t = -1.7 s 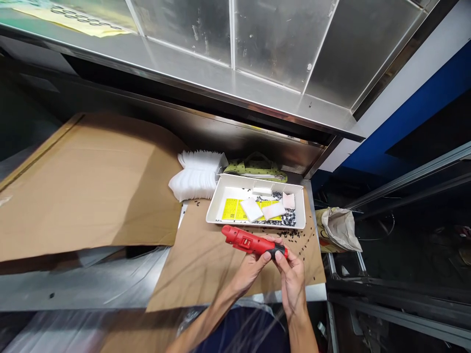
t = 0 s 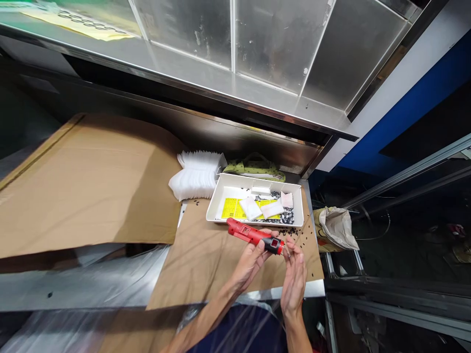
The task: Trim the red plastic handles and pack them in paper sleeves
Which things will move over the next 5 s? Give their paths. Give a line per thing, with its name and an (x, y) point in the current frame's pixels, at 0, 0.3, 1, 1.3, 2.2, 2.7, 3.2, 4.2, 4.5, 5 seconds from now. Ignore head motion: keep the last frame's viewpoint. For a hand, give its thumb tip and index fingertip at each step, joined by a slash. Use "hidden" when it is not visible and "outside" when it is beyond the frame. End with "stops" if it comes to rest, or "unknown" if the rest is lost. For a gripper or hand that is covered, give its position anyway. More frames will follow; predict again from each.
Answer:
red plastic handle with black grip: (255, 236) (272, 224) (277, 241) (283, 252) (289, 265) (294, 266) (293, 269) (295, 271) stops
metal nail clipper: hidden (286, 251) (316, 258) (305, 296) (299, 309) (301, 313) (302, 314) (302, 319) (303, 320) (307, 322)
left hand: (263, 239)/(271, 231) (272, 235)/(270, 218) (271, 231)/(284, 236) (276, 244)/(286, 246) (285, 255)/(296, 255) (289, 256)/(302, 252) (292, 258)/(300, 255) (293, 259)/(306, 255) (293, 260)/(306, 253) (293, 259)/(305, 259)
right hand: (300, 254)/(288, 245) (291, 249)/(288, 246) (311, 262)/(320, 249) (300, 307)/(319, 294) (293, 322)/(311, 318) (296, 324)/(312, 323) (299, 326)/(316, 325) (303, 331)/(317, 329) (300, 327)/(311, 329) (306, 336)/(321, 336)

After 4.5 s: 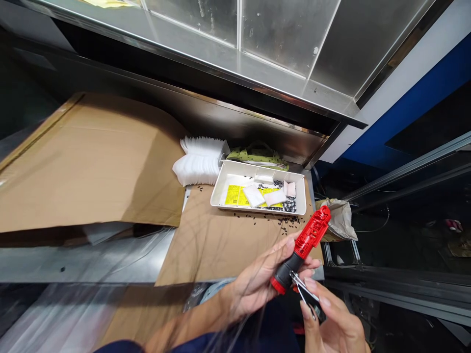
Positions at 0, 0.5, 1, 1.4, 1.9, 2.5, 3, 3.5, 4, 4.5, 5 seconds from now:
red plastic handle with black grip: (301, 251) (300, 253) (303, 255) (301, 252) (298, 248) (299, 247) (287, 232) (275, 231) (281, 240) (243, 248) (243, 250)
metal nail clipper: (307, 294) (311, 296) (316, 301) (309, 293) (321, 294) (312, 259) (308, 244) (287, 229) (281, 233) (274, 237) (274, 237)
white rectangular sponge: (254, 195) (254, 195) (254, 195) (254, 195) (254, 195) (254, 195) (254, 195) (254, 195) (254, 195) (254, 195) (258, 183)
left hand: (299, 240)/(310, 235) (298, 239)/(309, 241) (300, 240)/(309, 243) (293, 238)/(307, 243) (292, 237)/(308, 249) (292, 238)/(304, 236) (281, 222)/(296, 238) (273, 222)/(289, 224) (278, 236)/(288, 240) (242, 248)/(245, 236) (240, 246)/(246, 243)
right hand: (304, 301)/(316, 301) (309, 308)/(326, 307) (319, 314)/(329, 316) (306, 304)/(323, 303) (315, 300)/(330, 300) unknown

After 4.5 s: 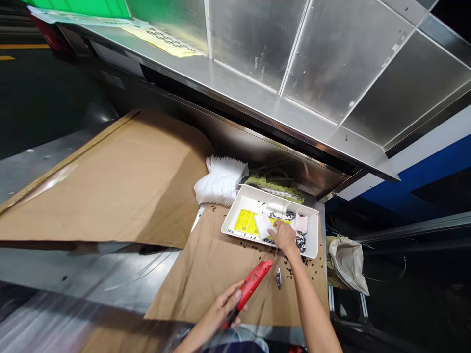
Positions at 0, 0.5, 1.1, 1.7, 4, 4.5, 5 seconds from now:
red plastic handle with black grip: (247, 291) (246, 289) (248, 287) (248, 287) hidden (249, 280) (248, 280)
white rectangular sponge: (263, 226) (274, 215) (287, 284) (260, 290) (262, 282) (268, 266) (257, 276)
left hand: (246, 292)/(252, 274) (244, 286)/(249, 280) (243, 287)/(247, 283) (238, 280)/(247, 288) unknown
right hand: (271, 230)/(272, 227) (273, 216)/(271, 215) (284, 280)/(286, 274) (255, 298)/(262, 275) (265, 276)/(262, 264) (266, 275)/(263, 263) (258, 279)/(255, 270)

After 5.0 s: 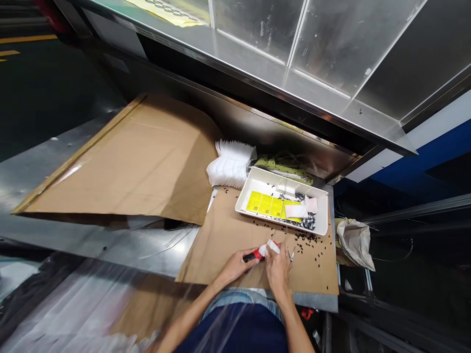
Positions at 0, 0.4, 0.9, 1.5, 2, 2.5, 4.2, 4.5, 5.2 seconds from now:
white rectangular sponge: (269, 249) (272, 241) (273, 242) (272, 242) (267, 250) (281, 241) (275, 243) (263, 251) (277, 246)
right hand: (271, 251)/(267, 244) (273, 248)/(270, 243) (274, 247)/(271, 243) (273, 246)/(270, 243) (270, 249)/(269, 243) (280, 248)/(277, 238) (271, 252)/(270, 238) (263, 256)/(261, 242) (277, 251)/(275, 240)

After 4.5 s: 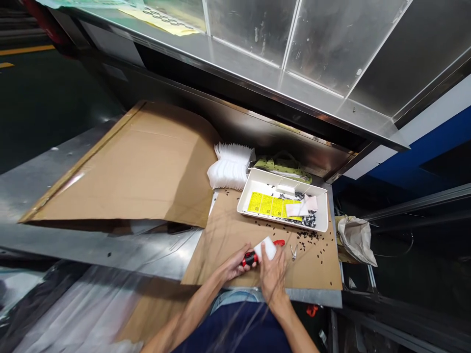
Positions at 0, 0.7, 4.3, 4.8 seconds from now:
red plastic handle with black grip: (261, 253) (262, 256) (212, 225) (212, 225)
white rectangular sponge: (266, 250) (279, 244) (293, 209) (293, 209)
left hand: (256, 240)/(258, 256) (261, 249)/(263, 253) (255, 245)/(256, 232) unknown
right hand: (266, 255)/(263, 241) (279, 250)/(277, 239) unknown

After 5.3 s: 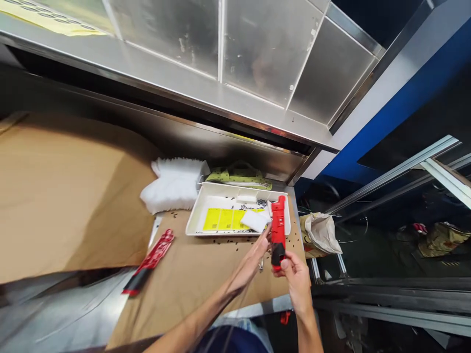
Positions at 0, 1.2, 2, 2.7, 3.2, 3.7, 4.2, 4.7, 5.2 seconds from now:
red plastic handle with black grip: (278, 233) (258, 281) (259, 289) (258, 289) (259, 291) (258, 291) (259, 289) stops
metal nail clipper: (261, 266) (280, 335) (263, 339) (269, 340) (264, 340) (264, 340) (265, 341) (266, 338) (280, 338)
left hand: (267, 238)/(277, 235) (253, 274)/(258, 255) (255, 278)/(265, 261) (255, 278)/(266, 259) stops

